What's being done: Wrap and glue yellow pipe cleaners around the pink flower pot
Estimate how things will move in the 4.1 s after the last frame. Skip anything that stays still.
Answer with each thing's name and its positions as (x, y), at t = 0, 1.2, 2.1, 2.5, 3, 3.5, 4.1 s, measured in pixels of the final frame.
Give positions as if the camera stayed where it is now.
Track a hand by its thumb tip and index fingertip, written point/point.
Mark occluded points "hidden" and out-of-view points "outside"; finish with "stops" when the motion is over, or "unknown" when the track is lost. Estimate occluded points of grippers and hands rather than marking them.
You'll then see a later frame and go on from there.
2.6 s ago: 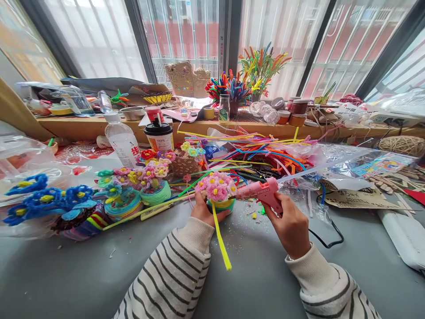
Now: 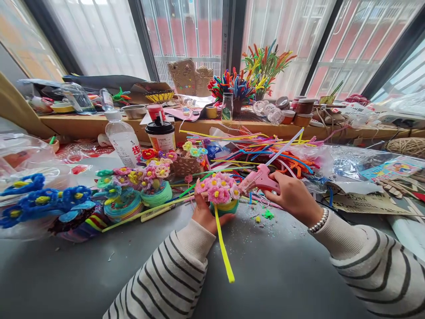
yellow pipe cleaner: (223, 246) (210, 240) (221, 240) (231, 235) (230, 224) (236, 229) (240, 237)

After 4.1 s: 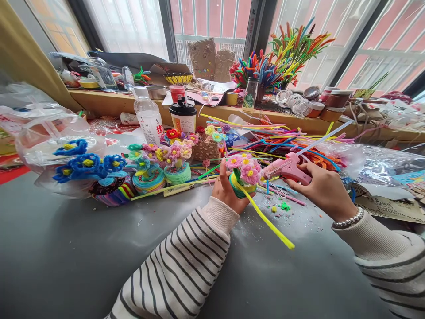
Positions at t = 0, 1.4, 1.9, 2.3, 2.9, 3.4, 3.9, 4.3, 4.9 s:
pink pipe-cleaner flower pot: (244, 174) (244, 174) (244, 174) (243, 173) (237, 177) (235, 178) stops
pink hot glue gun: (288, 167) (288, 167) (288, 167) (294, 167) (313, 192) stops
yellow pipe cleaner: (265, 218) (268, 218) (261, 211) (251, 206) (224, 216) (240, 225) (274, 199) (270, 194) (265, 176)
left hand: (252, 193)/(224, 160) (252, 193)/(224, 161) (252, 194)/(222, 161) (252, 194)/(220, 161) (244, 195)/(215, 166) (244, 197)/(221, 171) (245, 202)/(215, 171) (226, 195)/(231, 190) (233, 195)/(235, 192)
right hand: (288, 179)/(295, 170) (289, 179)/(295, 170) (285, 179)/(294, 170) (288, 179)/(300, 170) (312, 204)/(316, 201) (276, 234)/(282, 203) (271, 205)/(269, 198) (276, 197)/(271, 193) (266, 175)/(263, 177)

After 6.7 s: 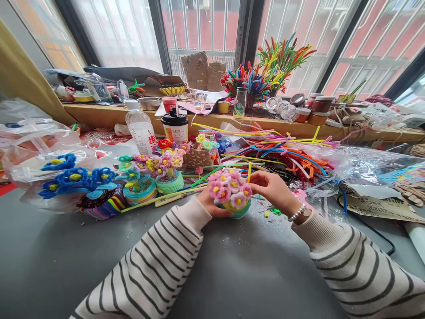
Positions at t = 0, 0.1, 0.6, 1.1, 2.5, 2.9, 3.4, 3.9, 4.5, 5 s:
pink pipe-cleaner flower pot: (231, 192) (232, 194) (236, 192) (240, 191) (238, 191) (242, 194) (244, 196) stops
yellow pipe cleaner: (250, 175) (250, 179) (258, 181) (260, 181) (259, 203) (257, 210) (260, 213) (264, 198) (247, 214) (245, 214)
left hand: (231, 215)/(237, 190) (229, 216)/(239, 195) (236, 218)/(227, 181) (226, 205)/(224, 196) (229, 211)/(233, 203) (228, 215)/(233, 209) (233, 219)/(239, 214) (233, 220)/(240, 214) (235, 223)/(241, 213) (232, 219)/(239, 210)
right hand: (246, 187)/(247, 184) (247, 191)/(246, 188) (253, 192)/(253, 189) (254, 192)/(254, 190) (251, 207)/(250, 209) (249, 214)/(250, 216) (251, 216)/(253, 218) (258, 203)/(254, 203) (251, 198)/(247, 194) (253, 202)/(253, 203)

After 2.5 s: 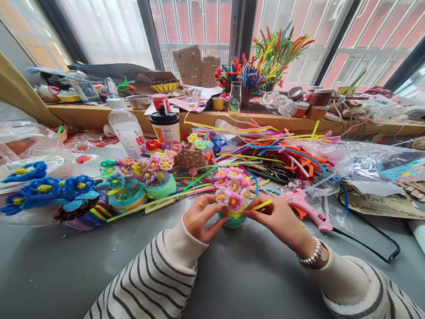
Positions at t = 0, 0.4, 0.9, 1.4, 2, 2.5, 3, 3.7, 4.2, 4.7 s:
pink pipe-cleaner flower pot: (233, 195) (237, 198) (239, 200) stops
yellow pipe cleaner: (256, 207) (253, 215) (256, 218) (261, 201) (244, 218) (241, 219) (241, 218) (253, 215) (255, 223) (255, 220)
left hand: (224, 217)/(227, 208) (222, 221)/(227, 215) (228, 225)/(235, 220) (228, 227)/(235, 220) (231, 229)/(236, 218) (227, 225)/(234, 216) (222, 224)/(230, 214) (225, 230)/(233, 217) (225, 231)/(236, 220) (221, 231)/(233, 219)
right hand: (246, 212)/(246, 214) (244, 220)/(246, 221) (247, 223)/(249, 224) (255, 207)/(251, 207) (247, 202)/(243, 196) (250, 206)/(250, 206) (250, 205)/(250, 204) (265, 209)/(262, 212) (263, 238)/(255, 224) (312, 213)/(317, 207)

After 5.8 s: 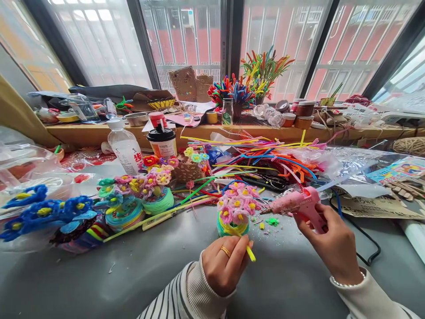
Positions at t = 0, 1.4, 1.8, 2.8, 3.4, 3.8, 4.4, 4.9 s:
pink hot glue gun: (303, 203) (279, 221) (279, 220) (283, 221) (279, 220) (278, 220) (285, 219) (286, 212)
yellow pipe cleaner: (248, 249) (250, 238) stops
left hand: (247, 247)/(250, 239) (226, 240)/(231, 232) stops
right hand: (296, 217)/(309, 209) (275, 237)/(287, 230) (280, 239)/(290, 230) (286, 239)/(296, 230) (282, 239)/(292, 231) (282, 240)/(291, 232) (290, 239)/(299, 230) (292, 232)/(300, 219)

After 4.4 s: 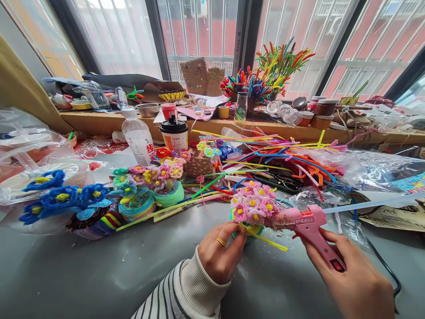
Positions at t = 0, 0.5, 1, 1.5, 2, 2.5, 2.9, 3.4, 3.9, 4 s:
pink hot glue gun: (308, 222) (309, 215) (308, 214) (309, 218) (311, 219) (312, 225) (313, 226) (340, 213) (335, 225) (335, 225)
right hand: (311, 244)/(319, 235) (313, 236)/(321, 224) (311, 233)/(320, 220) (302, 234)/(320, 223) (309, 238)/(321, 227) (307, 240)/(323, 232) (309, 239)/(325, 234) (328, 226)/(342, 220) (303, 253)/(299, 232) (289, 258)/(282, 239)

